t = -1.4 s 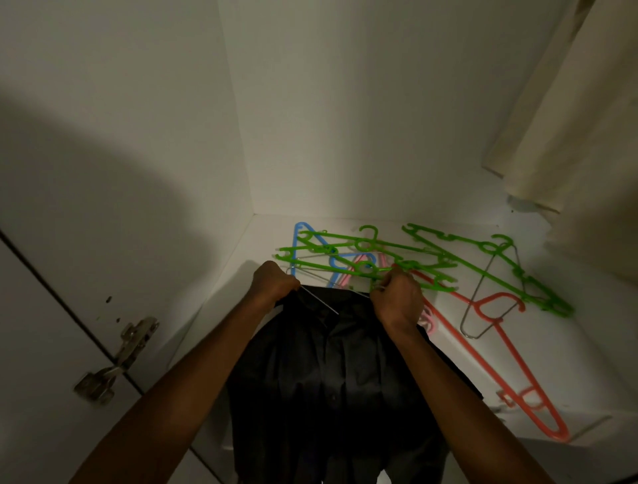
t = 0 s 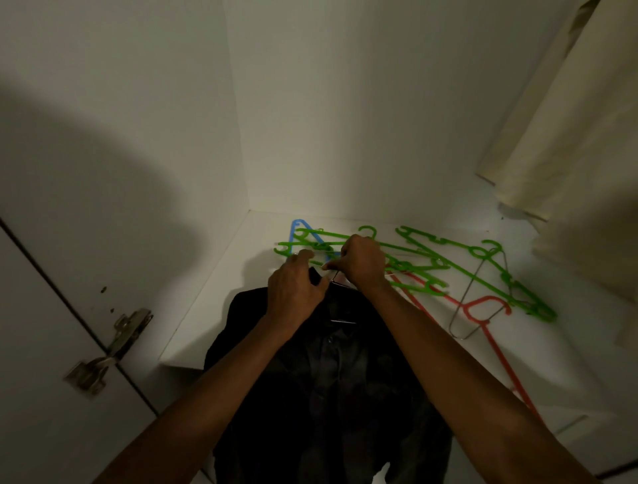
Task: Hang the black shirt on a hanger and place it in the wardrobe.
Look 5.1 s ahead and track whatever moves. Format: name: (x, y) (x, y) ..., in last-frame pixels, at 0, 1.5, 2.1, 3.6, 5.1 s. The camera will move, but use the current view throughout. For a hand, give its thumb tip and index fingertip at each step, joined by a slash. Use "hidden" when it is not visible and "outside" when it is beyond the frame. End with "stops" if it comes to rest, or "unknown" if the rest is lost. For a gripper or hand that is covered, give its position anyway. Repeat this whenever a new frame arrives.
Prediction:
black shirt: (334, 384) (329, 398) (317, 395) (315, 398) (323, 394)
thin wire hanger: (335, 281) (334, 297) stops
left hand: (326, 274)/(310, 261) (336, 317)/(327, 318) (331, 310)/(330, 309) (327, 309)/(330, 309) (333, 299)/(322, 280)
right hand: (324, 267)/(346, 262) (352, 330)/(364, 334) (335, 320)/(333, 318) (332, 317)/(332, 317) (337, 324)/(338, 319)

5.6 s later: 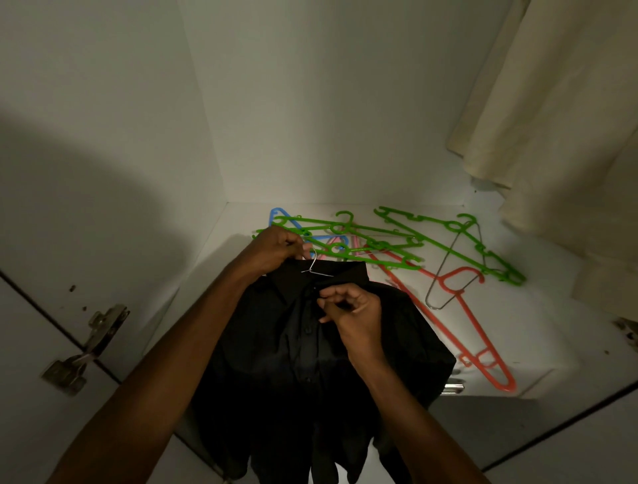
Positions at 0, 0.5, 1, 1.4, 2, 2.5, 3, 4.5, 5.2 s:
black shirt: (311, 374) (322, 408) outside outside outside hidden outside outside outside
thin wire hanger: (313, 271) (309, 264) (311, 325) (277, 319) (536, 131) outside outside hidden hidden
left hand: (309, 246)/(308, 256) (305, 229)/(306, 245) (316, 272)/(322, 289) (281, 240)/(291, 253) (291, 211)/(291, 228) outside outside outside outside
right hand: (325, 299)/(327, 292) (338, 281)/(352, 275) (303, 342)/(325, 327) (409, 374)/(426, 365) outside outside unknown

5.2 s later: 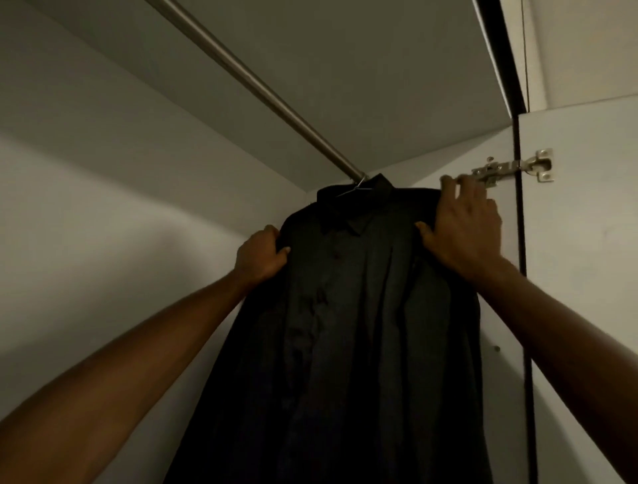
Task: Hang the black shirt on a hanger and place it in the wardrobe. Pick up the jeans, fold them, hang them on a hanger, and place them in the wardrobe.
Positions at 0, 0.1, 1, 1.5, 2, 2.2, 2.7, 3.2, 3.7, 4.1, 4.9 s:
black shirt: (354, 349) (347, 362) (414, 404) stops
left hand: (289, 252)/(276, 238) (289, 266)/(277, 249) outside unknown
right hand: (416, 230)/(442, 191) (404, 244)/(427, 199) outside/(323, 442) unknown

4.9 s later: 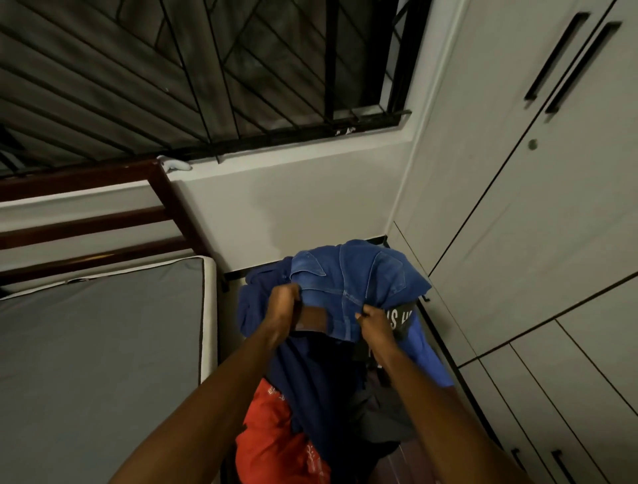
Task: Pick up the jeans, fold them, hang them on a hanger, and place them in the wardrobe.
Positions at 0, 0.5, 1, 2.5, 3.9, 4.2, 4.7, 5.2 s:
blue jeans: (354, 279) (426, 220) (616, 217) outside hidden hidden hidden hidden
left hand: (302, 293)/(304, 298) (444, 194)/(459, 190) outside unknown
right hand: (357, 319)/(350, 316) (458, 257)/(451, 246) outside unknown

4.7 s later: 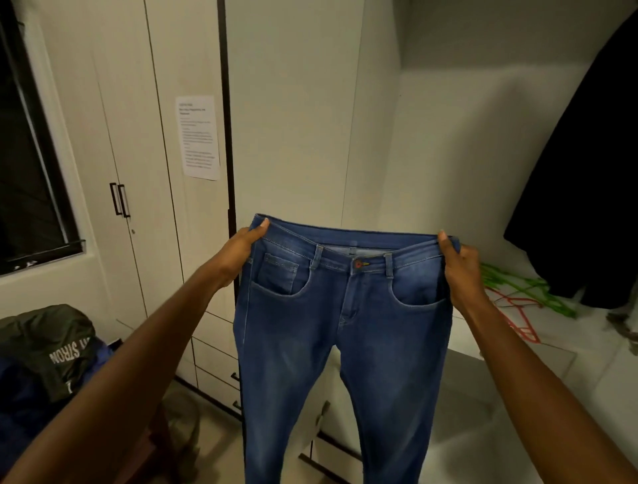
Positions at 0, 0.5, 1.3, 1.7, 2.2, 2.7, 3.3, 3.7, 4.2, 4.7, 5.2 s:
blue jeans: (344, 329) (364, 331) (377, 335) (396, 321) (402, 290) (412, 272) (397, 305) (401, 317) (401, 317) (403, 318) (398, 326)
left hand: (271, 222)/(284, 235) (350, 232)/(351, 258) (379, 237)/(359, 228) (395, 218)/(393, 214) (405, 191)/(403, 193) (415, 187)/(415, 193) (400, 232)/(400, 233) (392, 246)/(394, 243) (379, 313)/(372, 308) (393, 328)/(387, 328) (389, 319)/(395, 328)
right hand: (447, 231)/(443, 253) (396, 233)/(385, 255) (432, 231)/(422, 220) (444, 235)/(439, 228) (444, 224)/(450, 210) (448, 217)/(451, 208) (440, 254)/(436, 256) (441, 264)/(439, 261) (453, 330)/(451, 326) (423, 360)/(428, 356) (415, 364)/(414, 367)

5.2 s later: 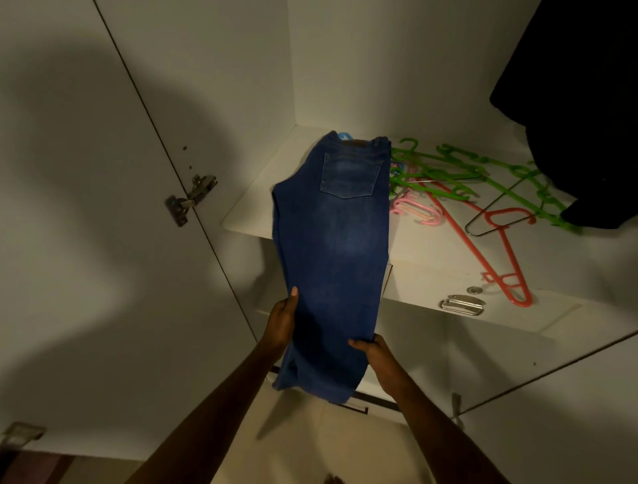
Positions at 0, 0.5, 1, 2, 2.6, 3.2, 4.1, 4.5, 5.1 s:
blue jeans: (331, 264) (337, 289) (339, 279) (344, 246) (336, 293) (328, 347) (343, 242) (333, 233) (347, 240)
left hand: (300, 289)/(313, 297) (286, 371)/(294, 365) (294, 396)/(289, 395) (319, 322)/(314, 319) (297, 410)/(291, 391) outside/(272, 444) (312, 246)/(325, 227) (301, 148)/(295, 169) (328, 155)/(318, 161)
right hand: (347, 338)/(347, 335) (348, 363)/(340, 358) (340, 385)/(346, 367) (343, 334)/(349, 321) (333, 431)/(334, 410) outside (398, 243)/(396, 224) (378, 172)/(379, 148) (364, 161)/(372, 171)

